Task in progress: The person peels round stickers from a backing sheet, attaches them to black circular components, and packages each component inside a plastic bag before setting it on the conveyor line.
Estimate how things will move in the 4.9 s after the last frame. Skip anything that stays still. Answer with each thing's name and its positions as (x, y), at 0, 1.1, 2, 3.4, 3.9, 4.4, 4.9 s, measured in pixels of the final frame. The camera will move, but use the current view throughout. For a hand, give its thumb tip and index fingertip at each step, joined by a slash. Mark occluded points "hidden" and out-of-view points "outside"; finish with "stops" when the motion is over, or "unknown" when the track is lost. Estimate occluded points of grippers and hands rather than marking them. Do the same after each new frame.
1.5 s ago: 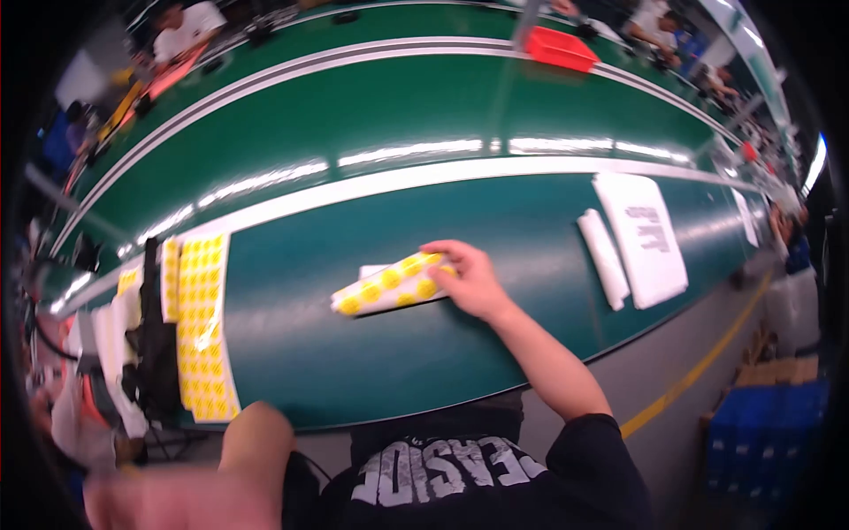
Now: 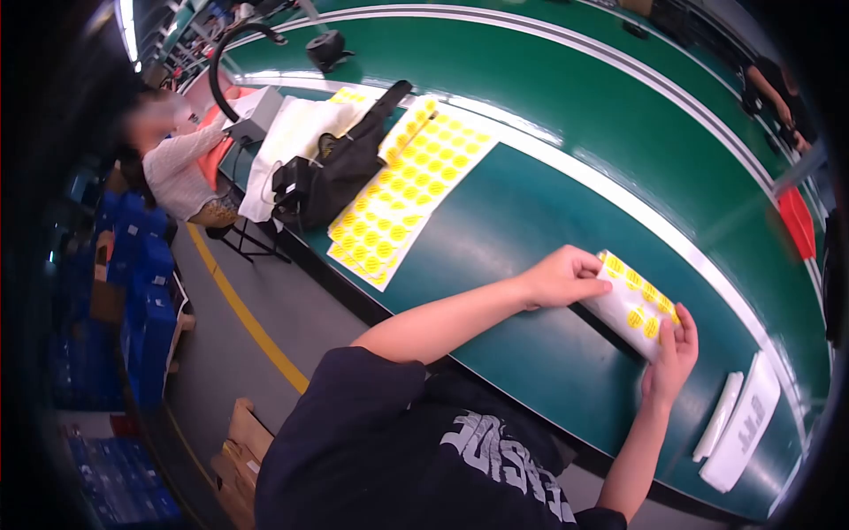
left hand: (608, 286)/(615, 285) (604, 322)/(615, 307) (609, 319)/(626, 304) (610, 310)/(620, 294) stops

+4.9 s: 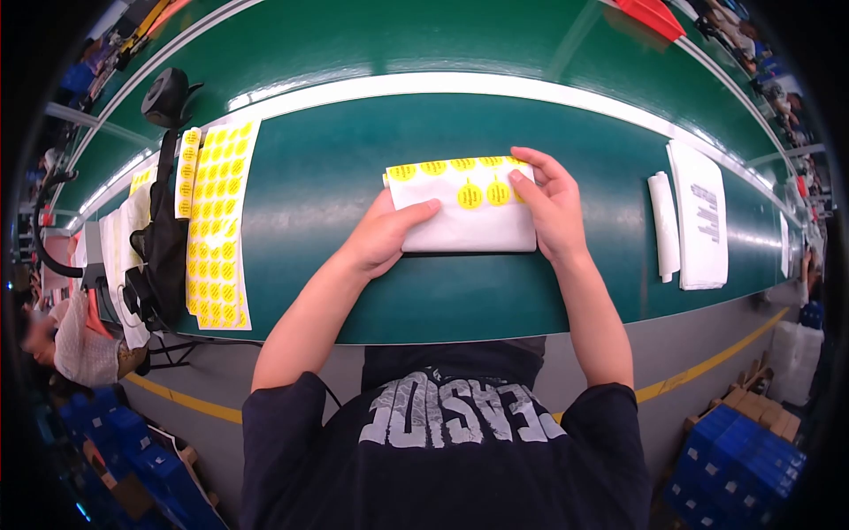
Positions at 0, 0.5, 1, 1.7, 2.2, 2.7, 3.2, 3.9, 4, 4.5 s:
rolled backing sheet with yellow stickers: (462, 204) (460, 203) (461, 204) (436, 198) (434, 197) (446, 207) (450, 206) (462, 199) stops
round yellow sticker: (470, 196) (466, 190) (468, 191) (461, 182) (478, 175) (494, 169) (481, 203) (438, 182) (431, 176) (441, 204)
left hand: (439, 202)/(446, 177) (437, 198)/(442, 173) (437, 200)/(444, 176) (434, 193)/(442, 170) (434, 200)/(438, 185) (430, 198)/(436, 179) (415, 190)/(412, 191) (432, 188)/(453, 183) (423, 182)/(448, 179) (433, 204)/(445, 197)
right hand: (514, 173)/(510, 152) (515, 174)/(513, 152) (515, 174)/(514, 152) (473, 203)/(481, 177) (450, 202)/(447, 190) (503, 163)/(490, 161) (484, 195)/(480, 196) (447, 192)/(446, 183) (438, 197)/(434, 184) (452, 187)/(443, 187)

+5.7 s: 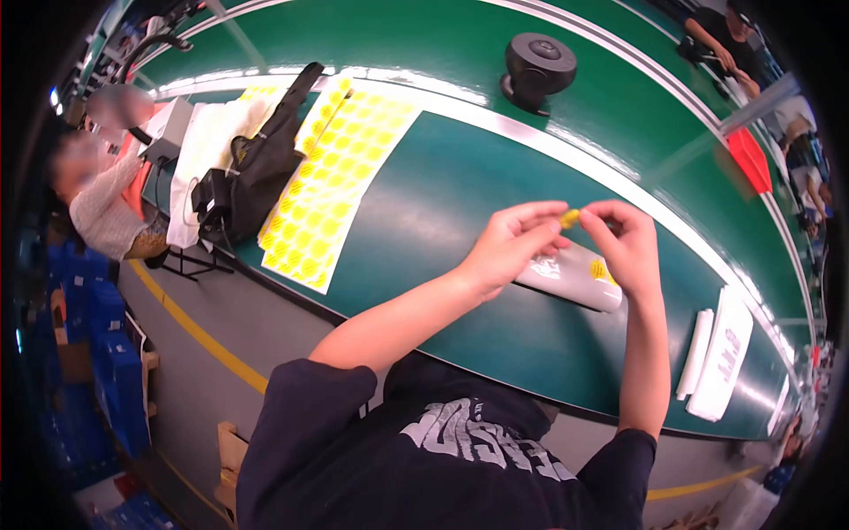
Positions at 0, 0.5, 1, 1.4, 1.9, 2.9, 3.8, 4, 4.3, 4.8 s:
round yellow sticker: (570, 217) (570, 55) (584, 66) (597, 74) (622, 86) (671, 117) stops
translucent white plastic bag: (722, 354) (722, 354) (722, 354) (722, 354) (722, 354) (722, 354) (723, 366) (731, 374) (730, 376) (736, 441)
left hand: (556, 224)/(563, 207) (552, 224)/(558, 201) (551, 228)/(558, 207) (551, 230)/(557, 209) (553, 231)/(556, 208) (646, 291)/(654, 281) (717, 381)/(715, 374) (731, 378)/(726, 371) (737, 378)/(730, 373) (770, 438)/(775, 430)
right hand: (586, 214)/(585, 212) (578, 50)/(577, 58) (592, 62)/(597, 70) (608, 71)/(616, 69) (607, 101)/(620, 82) (679, 297)/(684, 284) (682, 435)/(683, 428) (715, 420)/(725, 418) (734, 397)/(746, 391) (751, 463)/(759, 455)

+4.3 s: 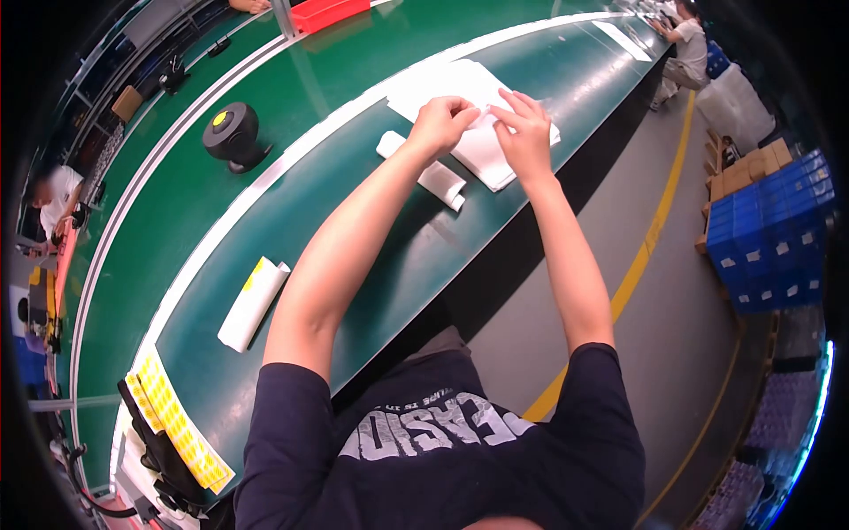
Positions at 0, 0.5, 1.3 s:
translucent white plastic bag: (483, 117) (498, 151) (296, 143)
left hand: (476, 112)/(471, 119) (450, 97)/(473, 74) (222, 117)/(230, 117)
right hand: (499, 120)/(497, 100) (545, 126)/(535, 107) (340, 61)/(323, 71)

